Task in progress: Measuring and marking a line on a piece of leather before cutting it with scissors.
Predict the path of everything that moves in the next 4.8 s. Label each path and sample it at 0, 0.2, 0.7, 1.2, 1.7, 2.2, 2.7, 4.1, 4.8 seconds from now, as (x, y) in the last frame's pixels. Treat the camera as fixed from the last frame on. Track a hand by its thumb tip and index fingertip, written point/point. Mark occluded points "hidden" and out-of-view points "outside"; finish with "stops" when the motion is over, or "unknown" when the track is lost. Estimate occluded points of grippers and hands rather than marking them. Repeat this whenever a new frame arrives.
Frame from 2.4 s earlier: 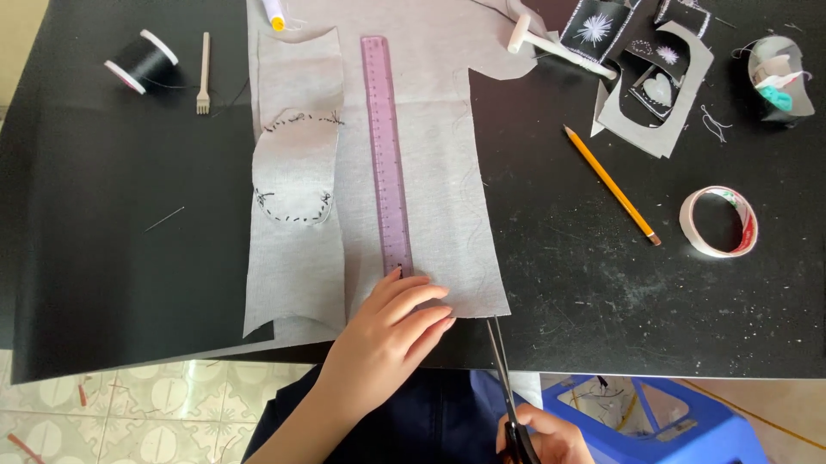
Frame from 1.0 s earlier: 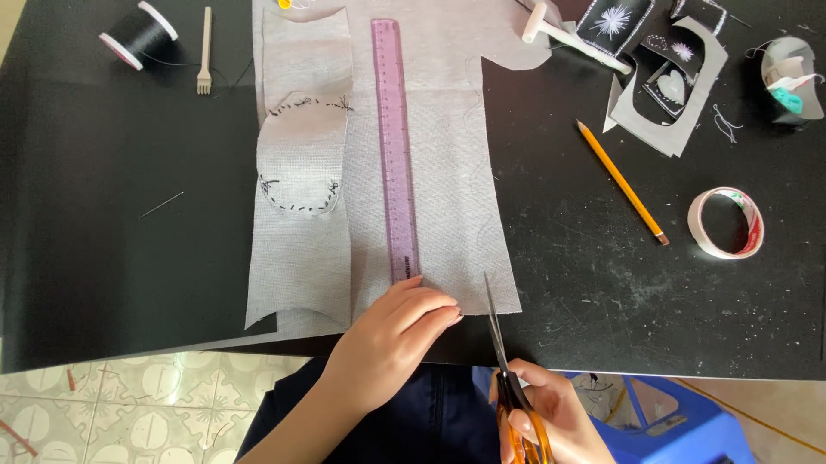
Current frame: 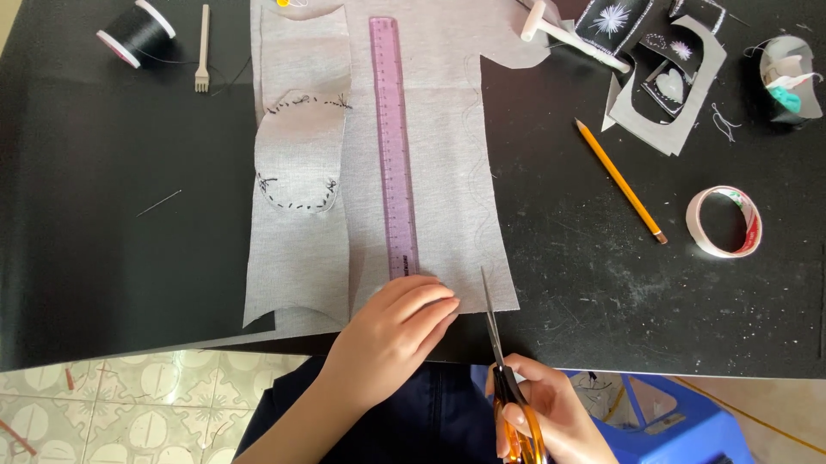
right hand: (503, 405)/(485, 394) (503, 406)/(485, 394) (493, 403)/(478, 387) (484, 400)/(478, 383) (486, 404)/(475, 387) (488, 400)/(478, 386) (484, 399)/(474, 386) stops

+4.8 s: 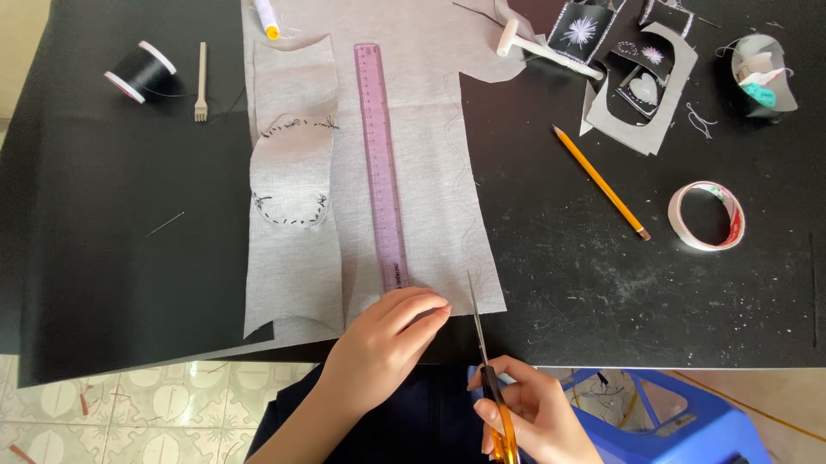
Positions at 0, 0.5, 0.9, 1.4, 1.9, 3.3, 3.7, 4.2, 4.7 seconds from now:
orange-handled scissors: (485, 366) (522, 391) (608, 266) (600, 248) (608, 250) stops
stitched grey and black leather piece: (293, 183) (293, 183) (300, 172) (333, 178) (329, 191) (315, 224) (333, 215) (274, 154) (239, 190)
left hand: (440, 324)/(448, 314) (357, 261)/(349, 239) (288, 220)/(255, 206) (275, 253)/(304, 217) (294, 274)/(303, 276) (278, 214)/(278, 212) (298, 201)/(303, 202) (235, 157)/(226, 178) (210, 299)/(247, 285)
right hand: (474, 397)/(470, 389) (563, 424)/(533, 385) (597, 315)/(627, 275) (604, 295)/(629, 255) (528, 233)/(514, 222) (387, 178)/(370, 163) (393, 177)/(383, 149) (623, 298)/(639, 266) (609, 303)/(632, 271)

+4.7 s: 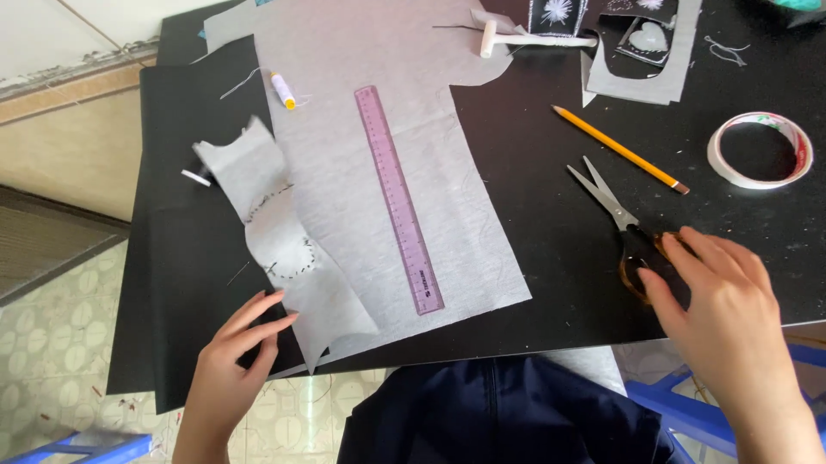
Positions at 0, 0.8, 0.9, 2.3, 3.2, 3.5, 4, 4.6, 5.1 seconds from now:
orange-handled scissors: (627, 224) (649, 246) (631, 277) (499, 340) (501, 335) (495, 319) (494, 311) (485, 305) (463, 282)
left hand: (271, 335)/(297, 319) (462, 322)/(453, 301) (463, 322)/(463, 308) (462, 329)/(468, 318) (464, 327)/(471, 309) (466, 326)/(473, 312) (468, 328)/(473, 317) (467, 327)/(465, 324) (457, 324)/(453, 337)
right hand: (650, 276)/(668, 238) (675, 290)/(681, 224) (685, 322)/(665, 247) (522, 371)/(506, 342) (514, 369)/(509, 332) (504, 349)/(499, 320) (506, 339)/(500, 317) (484, 323)/(498, 345) (473, 290)/(502, 329)

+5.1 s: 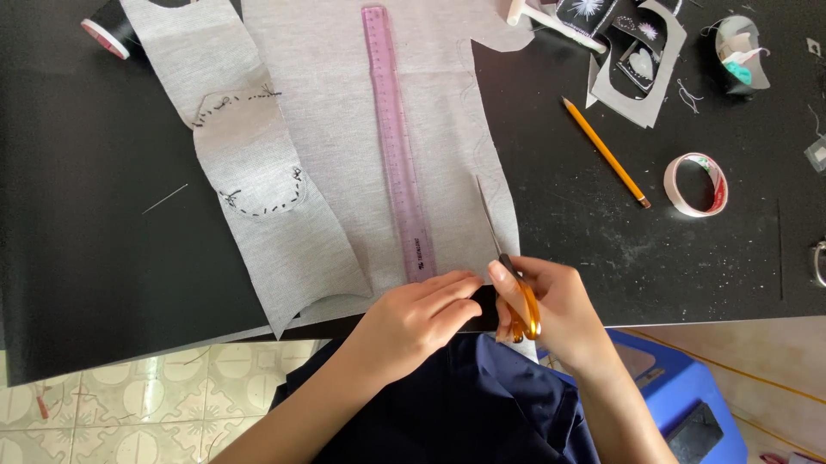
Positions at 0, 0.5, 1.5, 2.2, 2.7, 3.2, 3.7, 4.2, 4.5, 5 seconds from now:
orange-handled scissors: (503, 258) (503, 257) (493, 236) (489, 223) (481, 196) (475, 172) (471, 148) (468, 130) (465, 130) (462, 115)
left hand: (467, 300)/(465, 313) (465, 299)/(455, 321) (461, 302)/(451, 326) (455, 305)/(449, 332) (446, 306)/(440, 337) (445, 306)/(438, 338) (446, 305)/(438, 336) (442, 305)/(437, 337) stops
right hand: (488, 267)/(509, 309) (484, 273)/(501, 256) (477, 246)/(498, 270) (464, 228)/(495, 243) (455, 197)/(501, 235) (448, 168)/(504, 205) (441, 140)/(504, 180) (435, 119)/(494, 167) (429, 123)/(496, 159) (425, 107)/(489, 144)

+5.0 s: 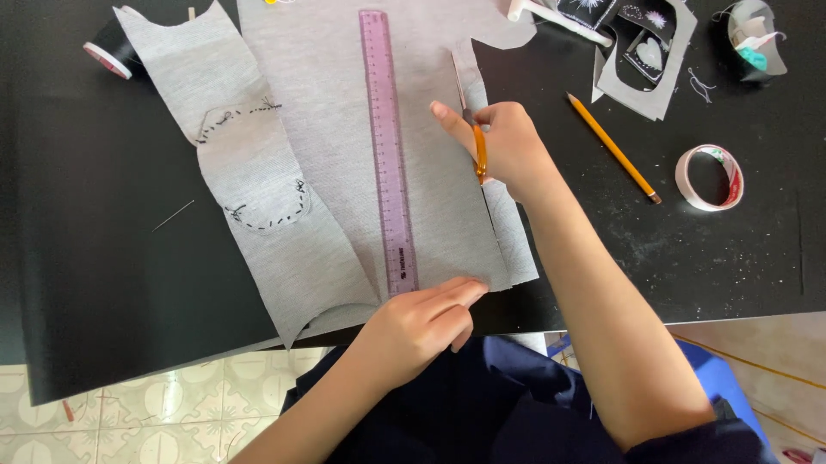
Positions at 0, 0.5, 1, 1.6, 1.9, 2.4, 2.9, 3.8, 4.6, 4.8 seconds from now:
orange-handled scissors: (467, 113) (466, 97) (470, 94) (601, 120) (613, 106) (577, 81) (549, 49) (531, 44) (531, 37) (531, 35)
narrow grey leather strip: (497, 188) (497, 188) (497, 188) (497, 188) (494, 162) (495, 155) (498, 134) (489, 129) stops
left hand: (449, 305)/(446, 338) (453, 305)/(445, 339) (455, 308)/(445, 338) (529, 169)/(478, 120) (502, 177)/(482, 132) (497, 156)/(514, 112) (512, 153)/(540, 151) (508, 158)/(523, 164) stops
right hand: (430, 107)/(496, 141) (427, 91)/(494, 120) (440, 69)/(481, 132) (589, 149)/(559, 153) (599, 126)/(562, 137) (561, 86)/(546, 113) (544, 64)/(543, 87) (541, 49)/(519, 80) (545, 53)/(522, 74) (549, 59)/(529, 68)

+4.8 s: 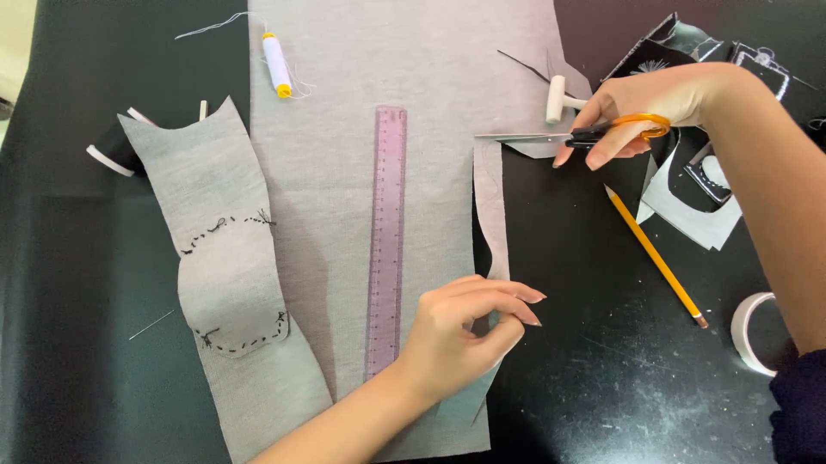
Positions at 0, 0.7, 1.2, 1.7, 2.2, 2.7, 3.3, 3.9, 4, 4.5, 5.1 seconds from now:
orange-handled scissors: (568, 137) (563, 113) (561, 111) (679, 127) (653, 226) (651, 212) (603, 215) (538, 236) (523, 238) (494, 266) (490, 250)
narrow grey leather strip: (498, 267) (498, 262) (496, 266) (498, 266) (494, 286) (551, 299) (518, 297) (461, 273) (461, 274) (462, 313) (460, 311)
left hand: (515, 311)/(529, 327) (517, 309)/(526, 326) (515, 312)/(523, 327) (509, 309)/(524, 321) (513, 277)/(426, 175) (556, 368)/(523, 266) (502, 236)/(497, 206) (451, 214)/(442, 195) (445, 211)/(439, 201) (454, 214)/(442, 236) (444, 209)/(439, 228)
right hand: (585, 169)/(562, 169) (593, 140)/(595, 106) (601, 126)/(592, 100) (693, 177)/(646, 149) (634, 242)/(591, 207) (565, 236)/(604, 196) (529, 248)/(556, 202) (536, 289)/(498, 213) (528, 286)/(488, 220) (509, 307)/(480, 306) (506, 281)/(487, 296)

